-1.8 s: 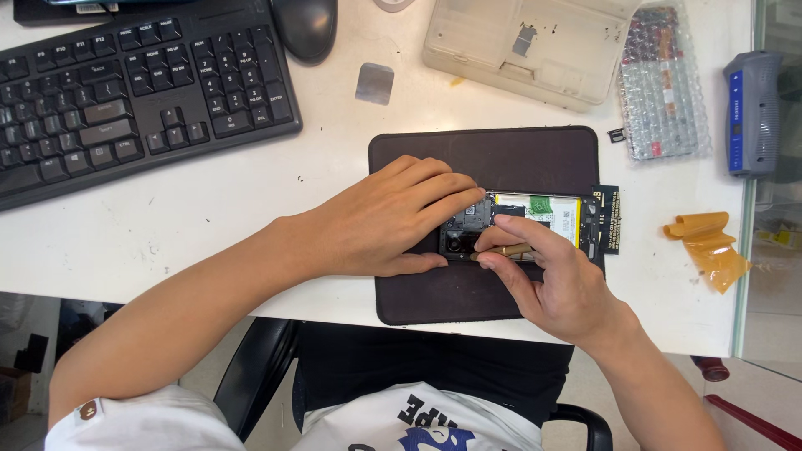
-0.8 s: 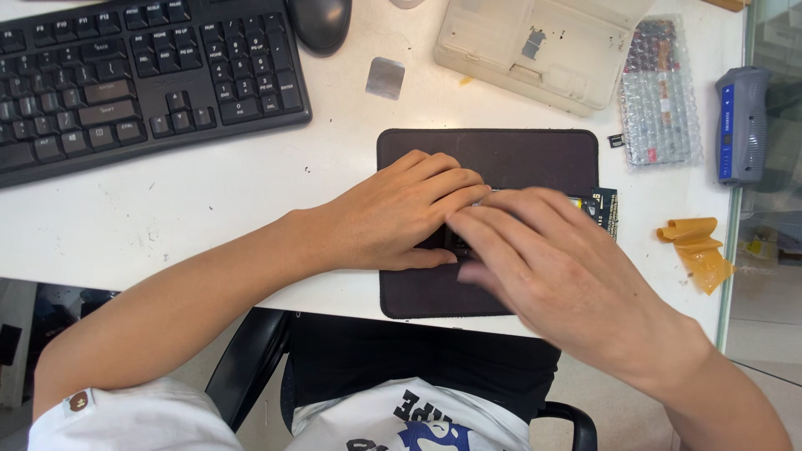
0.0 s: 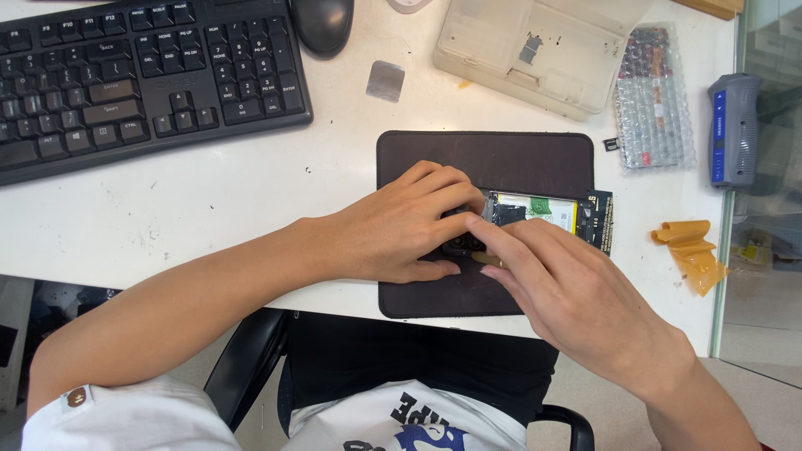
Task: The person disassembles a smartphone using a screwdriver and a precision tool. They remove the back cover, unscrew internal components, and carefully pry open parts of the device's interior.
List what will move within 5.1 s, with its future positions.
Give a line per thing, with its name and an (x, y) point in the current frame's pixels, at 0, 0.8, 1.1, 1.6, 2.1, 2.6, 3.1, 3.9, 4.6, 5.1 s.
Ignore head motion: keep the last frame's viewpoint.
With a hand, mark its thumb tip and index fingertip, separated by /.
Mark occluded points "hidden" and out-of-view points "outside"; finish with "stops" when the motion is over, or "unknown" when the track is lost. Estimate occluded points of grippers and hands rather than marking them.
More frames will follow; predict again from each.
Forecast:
gold precision screwdriver: (486, 258) (544, 252) (543, 255) (526, 255) (506, 255) (510, 255) (565, 248) (559, 241) stops
left hand: (453, 280)/(475, 232) (463, 243)/(465, 229) (465, 239)/(460, 224) (461, 218)/(450, 207) (463, 247)/(464, 232) (464, 256)/(461, 240) (473, 262)/(463, 247) (472, 267)/(472, 254) (465, 265)/(481, 260) (466, 265)/(482, 259)
right hand: (487, 282)/(476, 221) (534, 262)/(554, 201) (525, 264)/(538, 207) (509, 275)/(486, 242) (511, 268)/(489, 208) (509, 271)/(498, 207) (546, 257)/(591, 182) (543, 253)/(575, 184) (537, 250)/(564, 182) (537, 250)/(567, 183)

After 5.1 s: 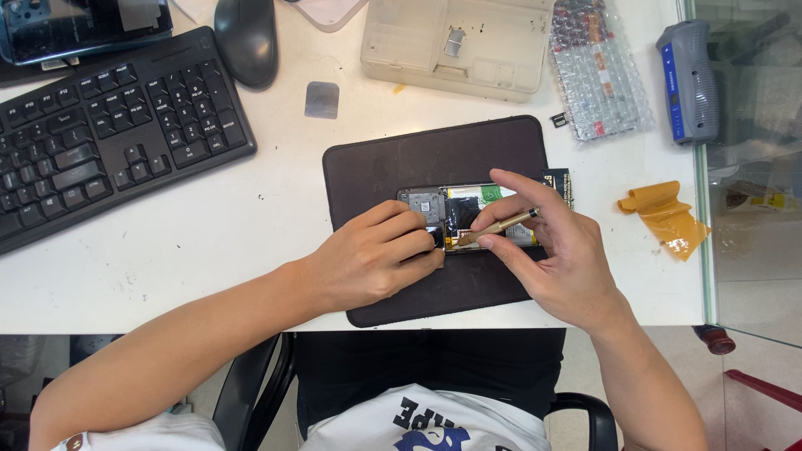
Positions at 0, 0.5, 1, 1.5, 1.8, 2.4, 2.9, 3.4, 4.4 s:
gold precision screwdriver: (496, 227) (455, 245) (470, 234) (494, 228) (500, 228) (602, 203) (624, 208) (613, 223) (540, 254)
left hand: (422, 266)/(436, 258) (431, 263)/(438, 254) (433, 261)/(439, 254) (432, 264)/(440, 253) (437, 267)/(440, 251) (476, 122)/(471, 113) (527, 13)/(541, 4) (491, 271)/(501, 171) (465, 266)/(483, 189)
right hand: (483, 241)/(492, 172) (462, 255)/(448, 232) (472, 248)/(441, 211) (484, 250)/(472, 205) (496, 242)/(486, 195) (590, 207)/(618, 163) (606, 213)/(635, 170) (601, 222)/(644, 176) (527, 266)/(561, 258)

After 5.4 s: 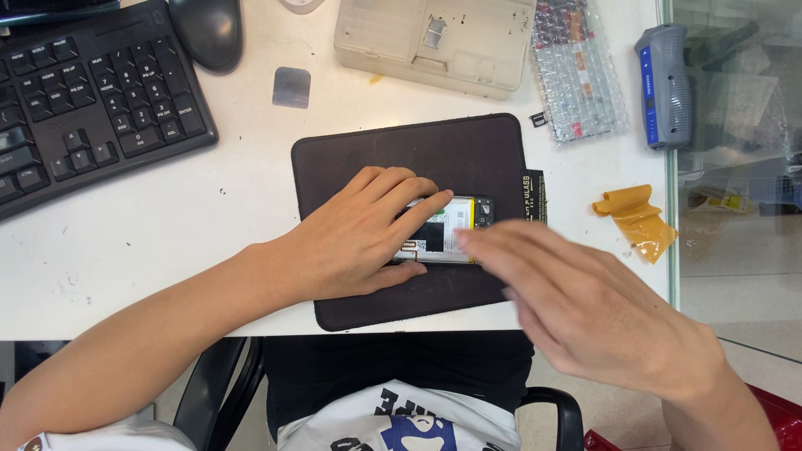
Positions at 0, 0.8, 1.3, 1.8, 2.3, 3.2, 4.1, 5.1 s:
gold precision screwdriver: hidden (559, 270) (567, 239) (544, 244) (535, 242) (517, 236) (557, 222) hidden
left hand: (417, 272)/(446, 194) (480, 291)/(489, 253) (464, 240)/(455, 230) (462, 244)/(448, 233) (459, 248)/(449, 232) (459, 248)/(449, 234) (486, 245)/(482, 230) (456, 232)/(458, 220)
right hand: (507, 289)/(460, 233) (542, 279)/(558, 213) (553, 244)/(583, 185) (529, 261)/(530, 211) (502, 245)/(487, 192) (523, 259)/(489, 195) (536, 236)/(553, 155) (493, 231)/(494, 182)

